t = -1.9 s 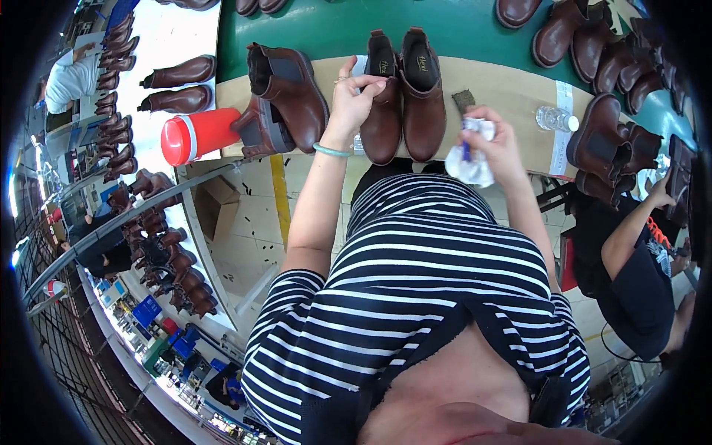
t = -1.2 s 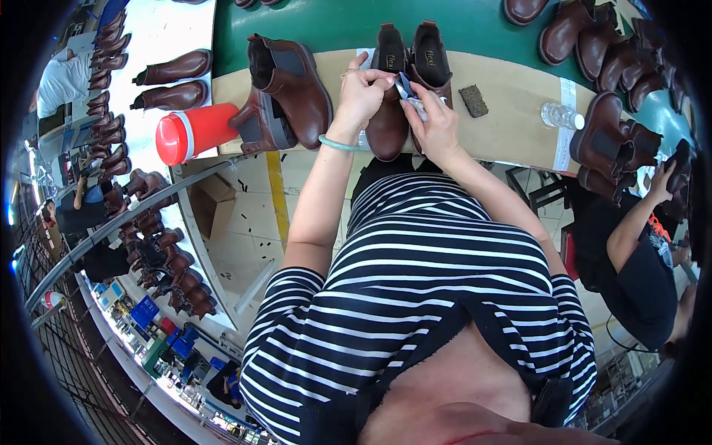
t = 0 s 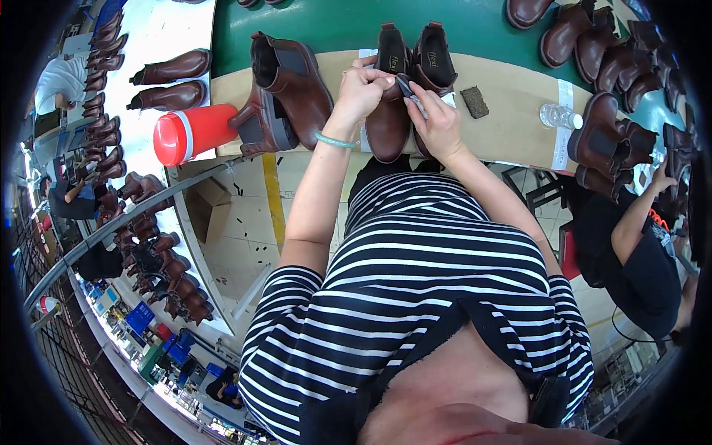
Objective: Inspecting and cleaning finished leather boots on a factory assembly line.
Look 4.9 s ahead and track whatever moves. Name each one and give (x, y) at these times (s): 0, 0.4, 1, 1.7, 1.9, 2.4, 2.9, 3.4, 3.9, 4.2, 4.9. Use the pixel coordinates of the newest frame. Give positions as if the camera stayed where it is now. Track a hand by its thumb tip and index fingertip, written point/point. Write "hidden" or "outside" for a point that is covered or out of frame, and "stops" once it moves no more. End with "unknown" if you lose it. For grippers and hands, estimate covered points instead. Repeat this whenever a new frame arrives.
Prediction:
brown leather ankle boot: (387, 111) (388, 112) (394, 108) (381, 86) stops
white cloth: (419, 106) (421, 105) (467, 118) (454, 78) (447, 78) (446, 81) (443, 83) (452, 59) (489, 32) (487, 28) (487, 24)
purple thread snips: (405, 87) (405, 86) (448, 85) (426, 80) (420, 82) (419, 81) (418, 83) (423, 62) (416, 61) (413, 59) (422, 61)
left hand: (390, 80)/(394, 75) (392, 80)/(393, 75) (403, 87)/(403, 81) (416, 91)/(414, 92) (417, 92)/(416, 93) (417, 91)/(415, 95) (419, 92)/(415, 96) (419, 79)/(410, 78) (420, 79)/(417, 79) (422, 79)/(421, 79) (424, 80)/(423, 80)
right hand: (410, 101)/(413, 85) (412, 102)/(412, 85) (447, 101)/(451, 85) (450, 88)/(445, 72) (445, 89)/(441, 75) (445, 90)/(445, 80) (442, 92)/(441, 82) (447, 67)/(445, 54) (442, 68)/(441, 57) (440, 65)/(442, 56) (449, 65)/(450, 59)

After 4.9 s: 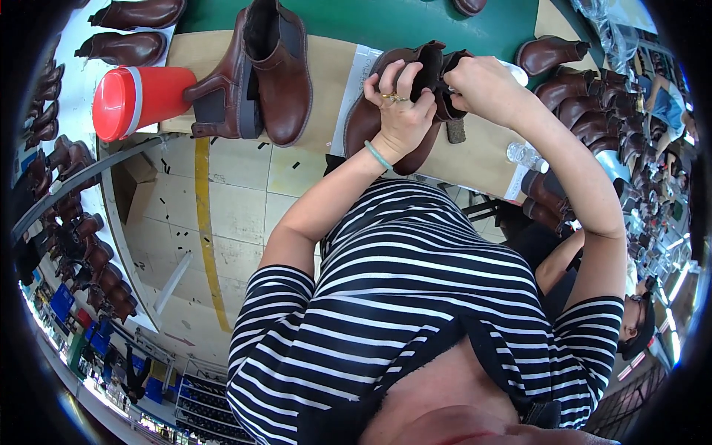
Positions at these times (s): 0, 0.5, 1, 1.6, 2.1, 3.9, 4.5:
brown leather ankle boot: (382, 95) (382, 95) (383, 95) (412, 92) (417, 122) (416, 89) (421, 108)
white cloth: (516, 75) (517, 75) (519, 81) (500, 149) (483, 144) (510, 102) (459, 129)
purple thread snips: (447, 87) hidden hidden (496, 131) hidden (494, 146) (494, 146)
left hand: (427, 99)/(429, 101) (427, 100)/(429, 100) (428, 100)/(429, 100) (424, 107)/(418, 87) (432, 71)/(430, 55) (414, 56)/(425, 53) (421, 104)/(415, 119)
right hand: (464, 96)/(465, 90) (465, 96)/(466, 91) (464, 98)/(467, 93) (491, 135)/(498, 133) (495, 121)/(489, 112) (494, 74)/(489, 73) (429, 99)/(424, 96)

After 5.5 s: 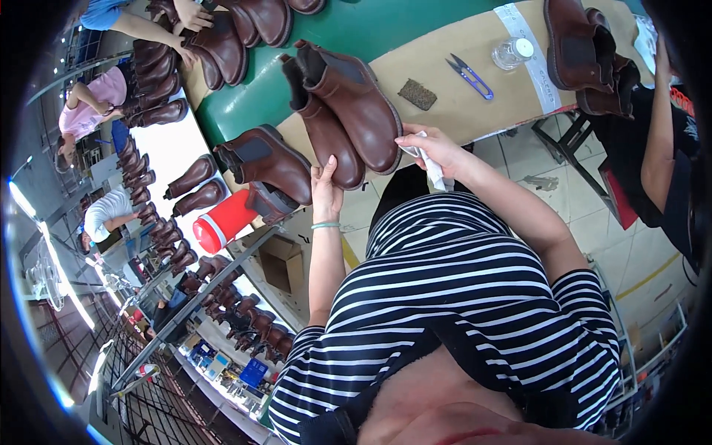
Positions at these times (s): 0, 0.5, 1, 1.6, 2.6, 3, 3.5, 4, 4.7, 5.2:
brown leather ankle boot: (326, 133) (332, 116) (340, 114) (355, 10) outside outside stops
brown leather ankle boot: (358, 109) (383, 128) (366, 124) (398, 18) outside outside stops
brown leather ankle boot: (293, 8) (293, 8) (293, 8) (293, 8) (244, 77) (314, 136) (302, 139) stops
brown leather ankle boot: outside outside outside outside (279, 47) (345, 109) (334, 106) stops
white cloth: (429, 162) (445, 156) (403, 113) (407, 4) outside (520, 82) (523, 71) (496, 71) (514, 73) (503, 97)
small clear plastic bottle: (512, 53) (512, 53) (512, 53) (512, 53) (512, 53) (512, 53) (509, 51) (504, 21) (520, 35) (495, 52)
left hand: (332, 159)/(327, 157) (356, 163)/(326, 170) (355, 155)/(333, 150) (297, 13)/(278, 2) (247, 51)/(226, 52) (323, 123)/(304, 106) (513, 71)/(508, 35) (493, 22)/(511, 18) (505, 34)/(517, 23) (482, 67)/(471, 37)
right hand: (398, 141)/(393, 134) (412, 138)/(410, 125) (364, 132)/(360, 100) outside outside (522, 70)/(520, 52) (523, 49)/(526, 40) (519, 52)/(516, 33) (536, 52)/(532, 39) (524, 51)/(517, 47)

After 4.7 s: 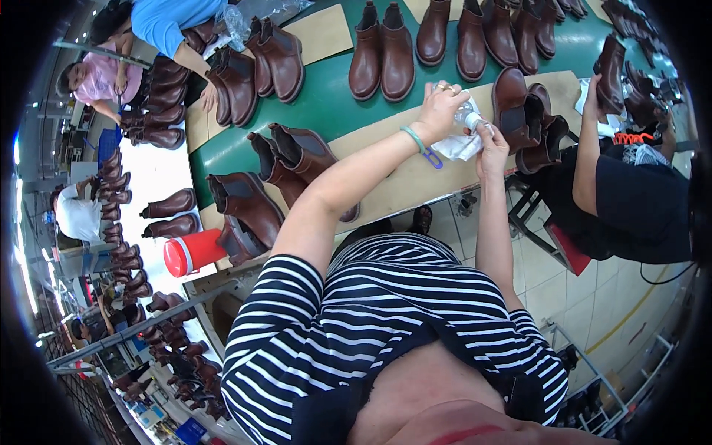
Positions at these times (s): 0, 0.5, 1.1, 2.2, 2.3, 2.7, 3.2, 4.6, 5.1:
brown leather ankle boot: (284, 178) (284, 178) (284, 178) (287, 187) (288, 188) (291, 186) (296, 197) (289, 164) (307, 183)
brown leather ankle boot: (311, 161) (311, 161) (324, 176) (316, 174) (316, 174) (316, 174) (319, 167) (306, 170) (306, 170)
white cloth: (459, 145) (445, 158) (299, 129) (294, 117) (293, 115) (344, 114) (368, 194) (382, 182) (380, 179)
small clear plastic bottle: (464, 112) (446, 128) stops
left hand: (453, 113)/(463, 104) (435, 142)/(428, 117) (290, 131)/(282, 127) (272, 139)/(268, 136) (272, 139)/(268, 136) (257, 159)/(261, 150) (274, 205)/(287, 203) (284, 187)/(274, 199) (286, 193)/(299, 196)
right hand: (477, 125)/(476, 116) (461, 121)/(457, 119) (281, 122)/(285, 118) (273, 122)/(276, 116) (269, 122)/(272, 117) (316, 111)/(322, 109) (353, 166)/(352, 173) (364, 162)/(361, 165) (367, 156)/(365, 154)

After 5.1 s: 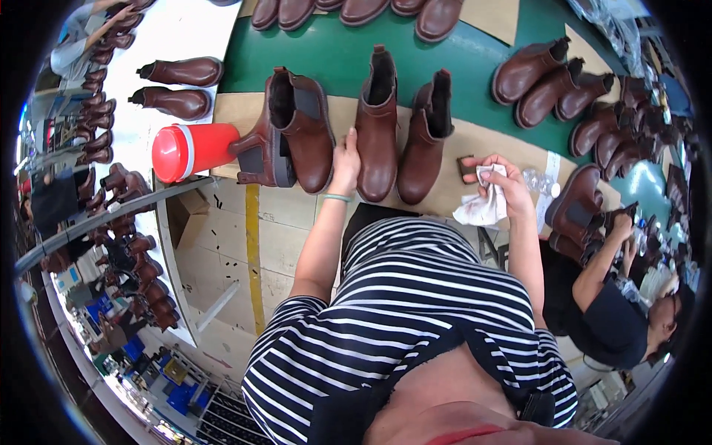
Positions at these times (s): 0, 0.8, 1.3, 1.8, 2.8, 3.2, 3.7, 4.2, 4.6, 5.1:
brown leather ankle boot: (524, 70) (524, 70) (524, 70) (524, 70) (524, 70) (524, 70) (513, 70) (549, 38) (572, 74) (538, 94)
brown leather ankle boot: (377, 131) (379, 141) (366, 128) (392, 125) (468, 57) (460, 65) stops
brown leather ankle boot: (425, 142) (427, 147) (451, 140) (454, 137) (494, 73) (485, 81) stops
white cloth: (483, 200) (492, 163) (506, 186) (504, 180) (498, 133) (481, 209) (476, 200) (545, 211) (656, 157) (640, 194)
dark brown rubbing block: (466, 168) (466, 168) (466, 168) (466, 168) (466, 168) (463, 164) (485, 169) (564, 176) (632, 86) (615, 125)
left hand: (351, 130)/(357, 138) (392, 116)/(380, 103) (349, 107)/(352, 106) (366, 98)/(369, 101) (488, 41)/(484, 29) (493, 60)/(498, 60) (556, 79)/(557, 64) (584, 28)/(574, 20) (625, 41)/(616, 37) (599, 63)/(589, 61)
right hand: (484, 171)/(484, 167) (436, 145)/(439, 123) (491, 158)/(495, 145) (485, 156)/(488, 149) (489, 102)/(509, 77) (453, 174)/(470, 165) (475, 177)/(483, 173) (551, 181)/(558, 174) (629, 100)/(635, 83) (607, 129)/(613, 113)

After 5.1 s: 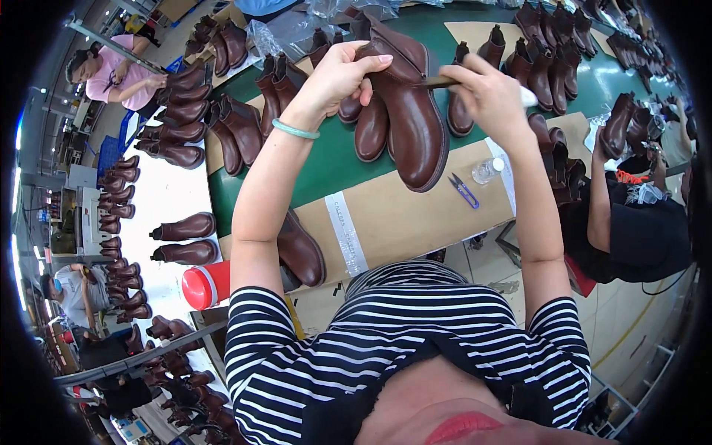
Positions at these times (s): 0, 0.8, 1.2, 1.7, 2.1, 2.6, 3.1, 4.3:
brown leather ankle boot: (409, 111) (408, 117) (410, 119) (402, 121) (400, 128) (400, 131) (400, 140) (398, 152)
white cloth: (523, 97) (509, 93) (487, 88) (511, 105) (491, 99) (486, 101) (481, 110) (497, 135)
dark brown rubbing block: (438, 81) (426, 83) (409, 95) (431, 104) (406, 100) (412, 109) (402, 108) (422, 126)
left hand: (392, 56)/(392, 62) (392, 61)/(390, 66) (392, 65)/(390, 73) (385, 70)/(388, 76) (383, 75)/(385, 82) (384, 83)/(384, 91) (388, 89)/(386, 96) (396, 100)/(394, 106)
right hand: (451, 87)/(439, 73) (442, 92)/(431, 78) (434, 97)/(423, 83) (442, 108)/(431, 92) (425, 109)/(413, 96) (429, 114)/(418, 101) (421, 119)/(411, 105) (430, 135)/(422, 120)

